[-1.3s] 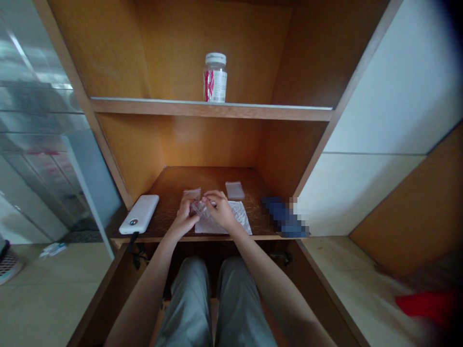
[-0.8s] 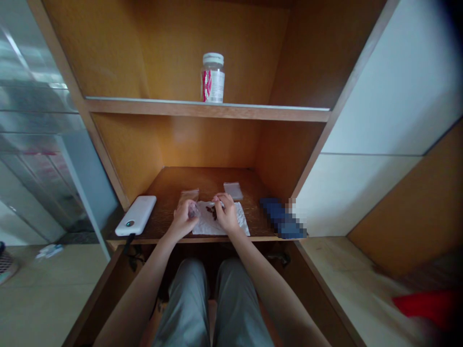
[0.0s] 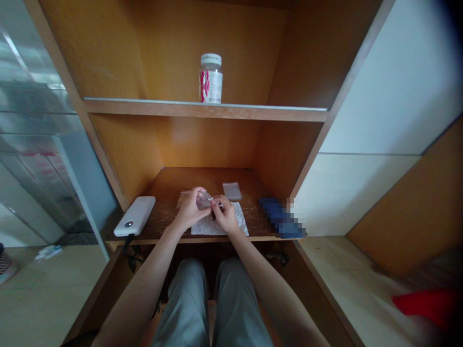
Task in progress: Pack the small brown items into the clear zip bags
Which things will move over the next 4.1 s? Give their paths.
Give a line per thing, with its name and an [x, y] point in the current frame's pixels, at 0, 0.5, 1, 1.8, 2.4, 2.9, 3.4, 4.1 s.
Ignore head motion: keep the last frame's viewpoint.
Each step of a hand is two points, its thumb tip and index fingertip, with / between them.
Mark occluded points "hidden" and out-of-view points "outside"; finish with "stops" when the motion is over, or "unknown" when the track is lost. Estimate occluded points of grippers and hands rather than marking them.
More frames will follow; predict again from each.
clear zip bag: [203, 201] [205, 210] [203, 213] [203, 218] stops
left hand: [210, 208]/[207, 192] [205, 210]/[206, 212] [204, 213]/[204, 211] [201, 209]/[203, 208] stops
right hand: [213, 202]/[210, 205] [216, 201]/[213, 203] [210, 209]/[208, 212] [209, 210]/[206, 211] [209, 209]/[206, 210] [209, 211]/[206, 212] [210, 207]/[206, 209] [209, 207]/[207, 210]

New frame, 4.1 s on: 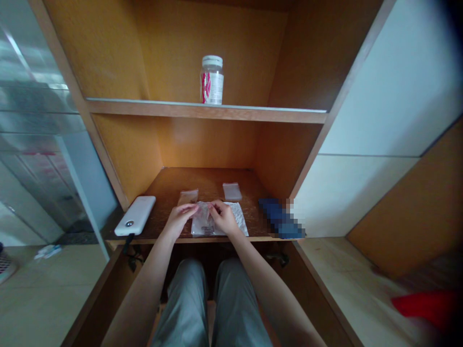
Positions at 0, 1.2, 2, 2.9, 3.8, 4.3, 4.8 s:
clear zip bag: [203, 219] [202, 222] [202, 221] [204, 218] [189, 190] [189, 197] [189, 198]
left hand: [198, 208]/[200, 207] [203, 213]/[203, 213] [201, 210]/[200, 214] [199, 209]/[200, 209] [185, 177]/[186, 176] [192, 196]/[191, 190] [188, 188]/[187, 183]

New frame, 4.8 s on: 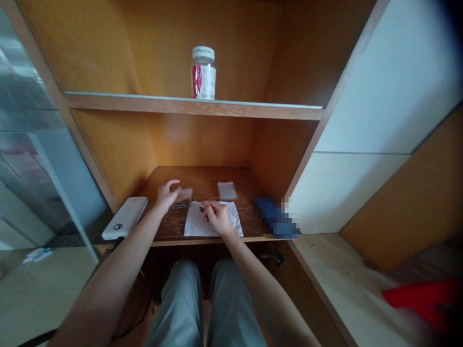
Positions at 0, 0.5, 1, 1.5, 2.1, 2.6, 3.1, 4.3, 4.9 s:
clear zip bag: hidden hidden hidden [225, 189] [226, 188] [226, 188] [227, 188] [231, 186] [209, 203]
left hand: [181, 188]/[180, 183] [195, 205]/[192, 214] [197, 210]/[195, 219] [198, 211]/[195, 220] [197, 211]/[195, 220] [197, 211]/[195, 219] [197, 211]/[196, 219] [196, 211]/[194, 220] [191, 204]/[193, 208]
right hand: [207, 204]/[201, 207] [206, 205]/[202, 212] [205, 202]/[200, 201] [223, 194]/[229, 185] [222, 197]/[228, 190] [222, 195]/[228, 193] [230, 194]/[229, 194] [221, 195]/[220, 196] [205, 212]/[202, 212]

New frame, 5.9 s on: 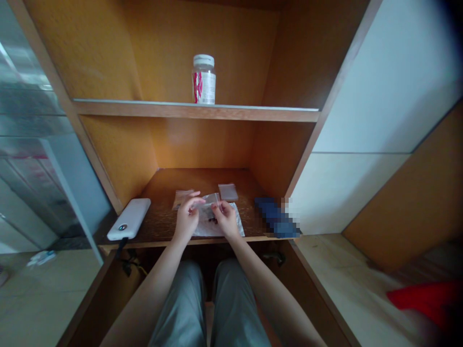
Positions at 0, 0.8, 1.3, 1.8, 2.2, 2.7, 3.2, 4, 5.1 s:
clear zip bag: [208, 207] [206, 208] [206, 206] [207, 208] [207, 208] [208, 208] [205, 209] [197, 215] [196, 215]
left hand: [195, 211]/[206, 203] [207, 205]/[206, 206] [206, 210]/[206, 212] [206, 210]/[205, 214] [207, 209]/[205, 215] [208, 211]/[209, 215] [201, 218]/[210, 198] [198, 221]/[199, 209] [200, 221]/[198, 210]
right hand: [214, 206]/[213, 211] [212, 210]/[207, 205] [211, 211]/[208, 214] [212, 211]/[211, 212] [213, 209]/[213, 208] [207, 213]/[203, 208] [203, 215]/[205, 204] [212, 207]/[210, 208] [225, 208]/[222, 214]

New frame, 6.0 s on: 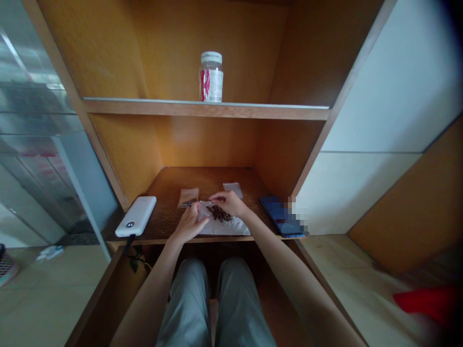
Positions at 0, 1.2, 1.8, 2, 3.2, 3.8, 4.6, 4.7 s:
right hand: [214, 201]/[208, 201] [223, 201]/[220, 203] [207, 207]/[204, 210] [217, 201]/[214, 204] [207, 206]/[205, 208] [221, 205]/[220, 206] [212, 206]/[211, 208] [219, 210]/[218, 210]

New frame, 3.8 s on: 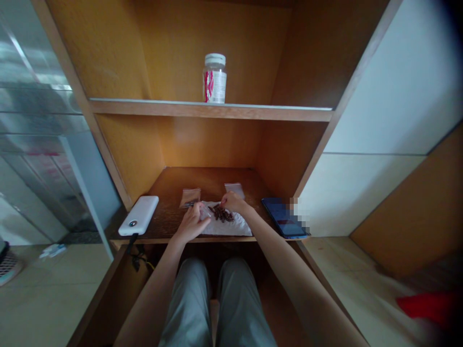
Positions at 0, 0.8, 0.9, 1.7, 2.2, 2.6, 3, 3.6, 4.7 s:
clear zip bag: [205, 212] [205, 212] [205, 212] [205, 212] [204, 211] [204, 211] [206, 210] [205, 201] [206, 210]
small brown piece: hidden hidden hidden [225, 213] [216, 204] [207, 203] hidden hidden hidden
right hand: [223, 205]/[221, 207] [214, 206]/[213, 208] [221, 210]/[220, 211] [228, 219]/[225, 218] [220, 207]/[218, 207] [208, 206]/[205, 210] [216, 204]/[214, 207] stops

